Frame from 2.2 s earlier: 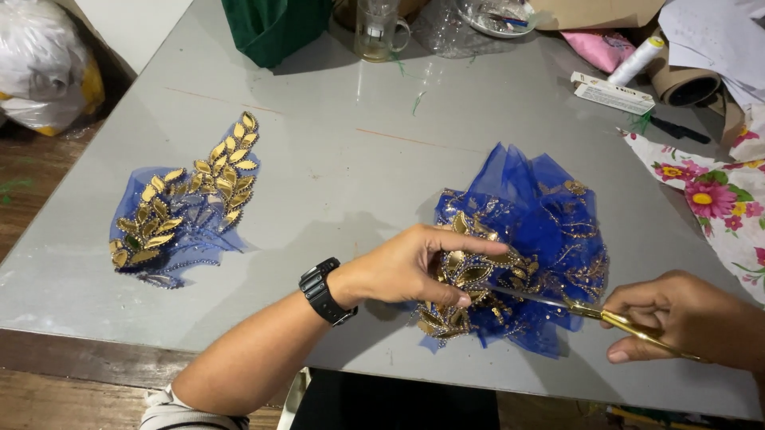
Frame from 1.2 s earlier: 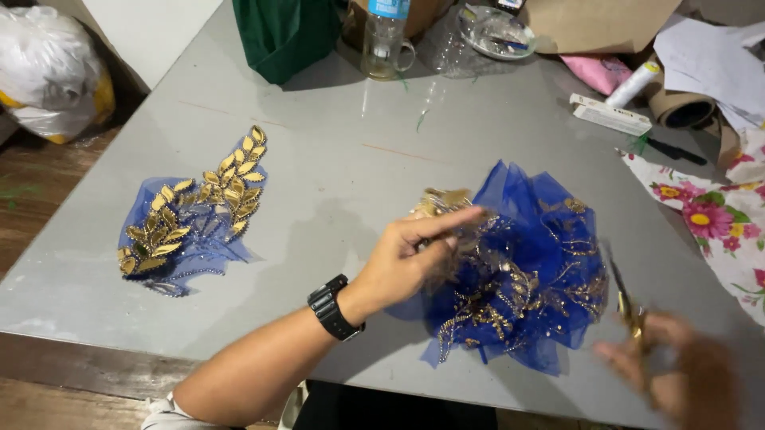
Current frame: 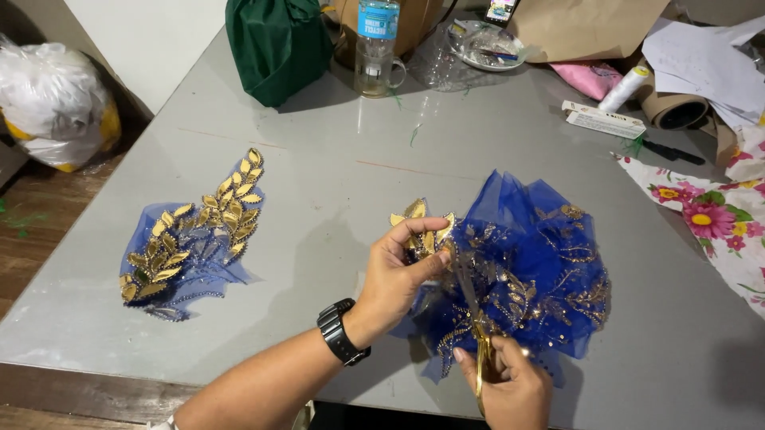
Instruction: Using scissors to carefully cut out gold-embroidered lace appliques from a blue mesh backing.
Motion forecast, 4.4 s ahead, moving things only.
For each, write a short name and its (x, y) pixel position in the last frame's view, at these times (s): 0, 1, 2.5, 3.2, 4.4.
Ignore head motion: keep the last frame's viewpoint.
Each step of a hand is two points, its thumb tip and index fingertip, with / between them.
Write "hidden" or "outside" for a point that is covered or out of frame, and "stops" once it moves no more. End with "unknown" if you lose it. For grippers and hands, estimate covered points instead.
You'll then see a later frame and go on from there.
gold-handled scissors: (478, 322) (479, 315) (492, 324) (502, 328) (492, 320)
gold leaf lace applique on blue mesh: (428, 248) (431, 251) (434, 249) (437, 257) (432, 266)
left hand: (449, 254)/(446, 224) (450, 257)/(446, 229) (457, 264)/(451, 231) (454, 262)/(457, 236) (449, 254)/(437, 208)
right hand: (458, 354)/(476, 351) (456, 345)/(480, 342) (468, 359)/(487, 350) (482, 362)/(503, 351) (470, 359)/(490, 343)

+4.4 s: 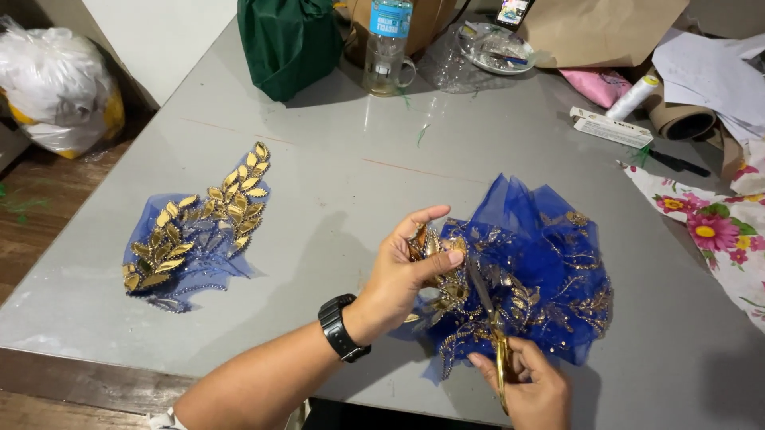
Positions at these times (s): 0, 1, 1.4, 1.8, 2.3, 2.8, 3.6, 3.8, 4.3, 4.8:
gold-handled scissors: (496, 325) (490, 316) (492, 316) (494, 319) (499, 324) (500, 327) (499, 328) (500, 331) (505, 338) (528, 323)
left hand: (459, 257)/(447, 210) (457, 258)/(447, 217) (459, 261)/(452, 217) (460, 259)/(454, 216) (461, 261)/(454, 213) (463, 264)/(460, 213) (465, 266)/(461, 214) (464, 267)/(462, 213) (468, 277)/(472, 215) (468, 275)/(466, 208)
right hand: (472, 363)/(492, 348) (464, 343)/(491, 344) (466, 345)/(491, 346) (470, 352)/(495, 348) (474, 355)/(499, 347) (478, 364)/(500, 354) (473, 367)/(494, 352) (473, 369)/(492, 351) (487, 376)/(500, 359) (505, 363)/(504, 343)

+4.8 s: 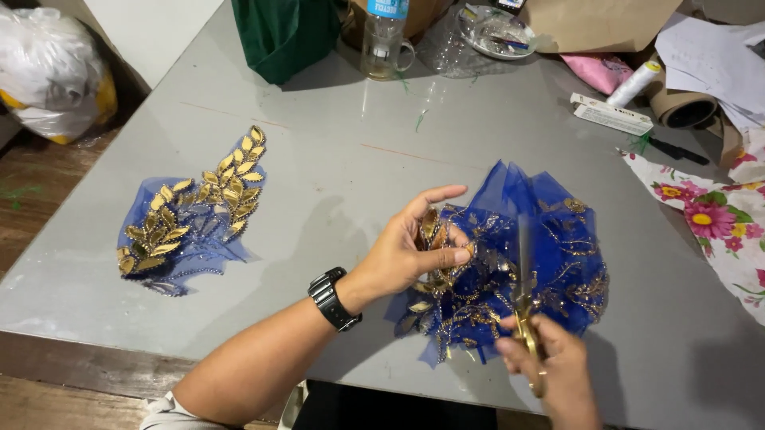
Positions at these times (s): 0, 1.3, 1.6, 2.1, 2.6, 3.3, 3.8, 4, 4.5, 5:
gold-handled scissors: (524, 306) (570, 193) (565, 195) (530, 203) (530, 206) (534, 215) (463, 247) (445, 246) stops
gold leaf lace applique on blue mesh: (439, 260) (466, 246) (457, 256) (446, 229) (443, 229) (444, 240) (395, 204) (394, 207) stops
left hand: (465, 256)/(463, 190) (476, 262)/(463, 256) (454, 229)/(443, 227) (434, 210)/(422, 180) (448, 210)/(439, 173) (464, 248)/(451, 208) (415, 194)/(392, 164) (412, 191)/(392, 161) (418, 195)/(398, 162) (422, 198)/(400, 163)
right hand: (500, 344)/(499, 326) (494, 226)/(524, 193) (521, 224)/(519, 196) (473, 252)/(488, 211) (475, 249)/(492, 211) (475, 245)/(500, 211) (442, 283)/(439, 267) (432, 282)/(430, 265) (434, 279)/(436, 275) (435, 277)/(434, 276)

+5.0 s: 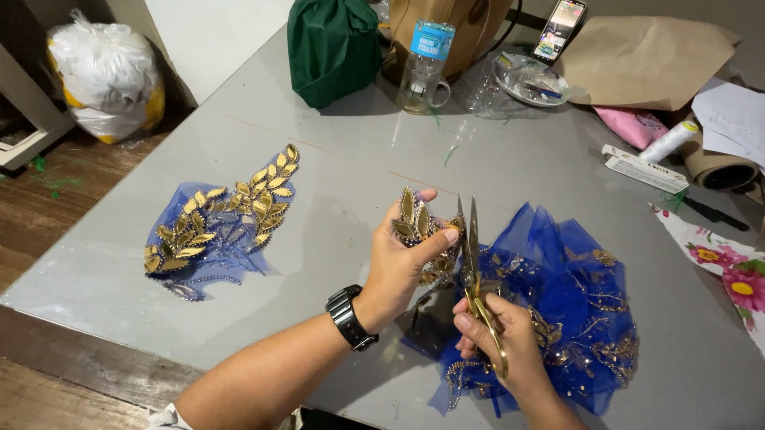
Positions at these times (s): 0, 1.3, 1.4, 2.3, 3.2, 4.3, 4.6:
gold-handled scissors: (472, 284) (471, 284) (475, 283) (571, 263) (623, 366) (615, 370) (617, 372)
gold leaf lace applique on blue mesh: (426, 244) (427, 249) (428, 251) (473, 278) (476, 320) (474, 329) (474, 330)
left hand: (454, 233)/(435, 195) (451, 232)/(432, 197) (452, 232)/(434, 197) (490, 293)/(496, 258) (490, 337)/(523, 300) (488, 345)/(525, 310) (488, 345)/(525, 312)
right hand: (457, 316)/(455, 315) (452, 317)/(457, 317) (457, 316)/(462, 315) (507, 289)/(526, 265) outside/(673, 395) outside/(657, 407) outside/(662, 408)

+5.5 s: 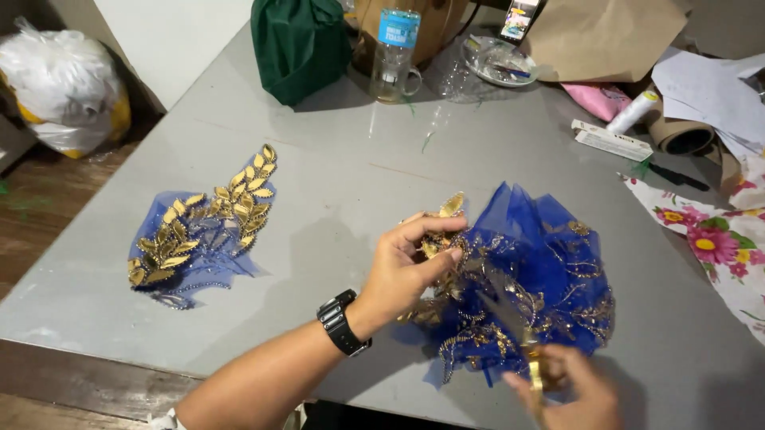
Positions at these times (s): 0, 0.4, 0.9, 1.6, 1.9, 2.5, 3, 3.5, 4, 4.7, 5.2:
gold-handled scissors: (530, 344) (506, 327) (500, 318) (500, 316) (500, 316) (503, 320) (511, 324) (514, 321) (511, 321) (503, 321) (500, 321)
gold leaf lace applique on blue mesh: (440, 260) (444, 266) (447, 272) (449, 274) (450, 276) (449, 279) stops
left hand: (462, 254)/(467, 225) (465, 259)/(464, 217) (464, 260)/(462, 216) (465, 262)/(454, 214) (464, 260)/(452, 210) (464, 261)/(449, 208) (465, 264)/(453, 211) (462, 258)/(452, 210) (462, 264)/(456, 212) stops
right hand: (507, 384)/(529, 356) (482, 355)/(513, 341) (475, 348)/(505, 338) (477, 345)/(507, 335) (475, 345)/(507, 337) (476, 353)/(504, 344) (490, 361)/(521, 351) (494, 358)/(523, 344) (493, 357)/(518, 345) (481, 355)/(505, 346) (476, 357)/(496, 347)

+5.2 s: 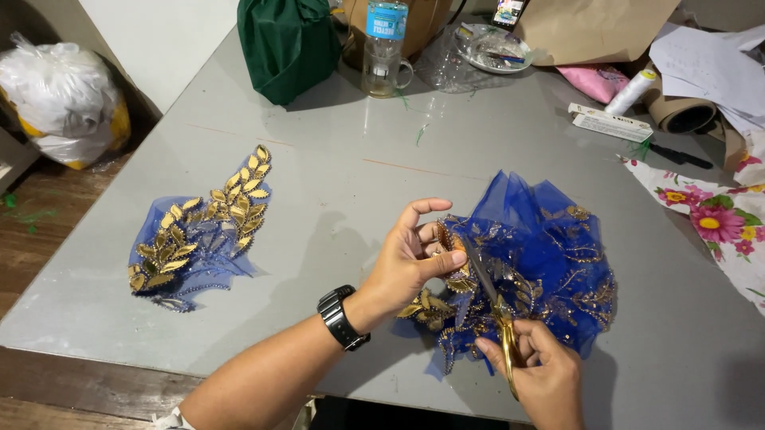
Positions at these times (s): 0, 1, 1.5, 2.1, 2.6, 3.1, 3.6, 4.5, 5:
gold-handled scissors: (502, 311) (514, 315) (508, 318) (510, 320) (505, 323) (504, 321) (509, 321) (523, 327) (545, 334)
left hand: (462, 256)/(451, 207) (465, 260)/(452, 204) (458, 248)/(446, 200) (462, 255)/(453, 202) (462, 254)/(452, 201) (464, 256)/(454, 202) (465, 257)/(454, 201) (472, 272)/(469, 204) (475, 290)/(482, 213)
right hand: (480, 347)/(499, 337) (494, 352)/(515, 346) (489, 353)/(507, 336) (491, 355)/(509, 346) (487, 358)/(504, 352) (486, 356)/(505, 355) (490, 355)/(507, 346) (514, 371)/(528, 364) (548, 384)/(556, 368)

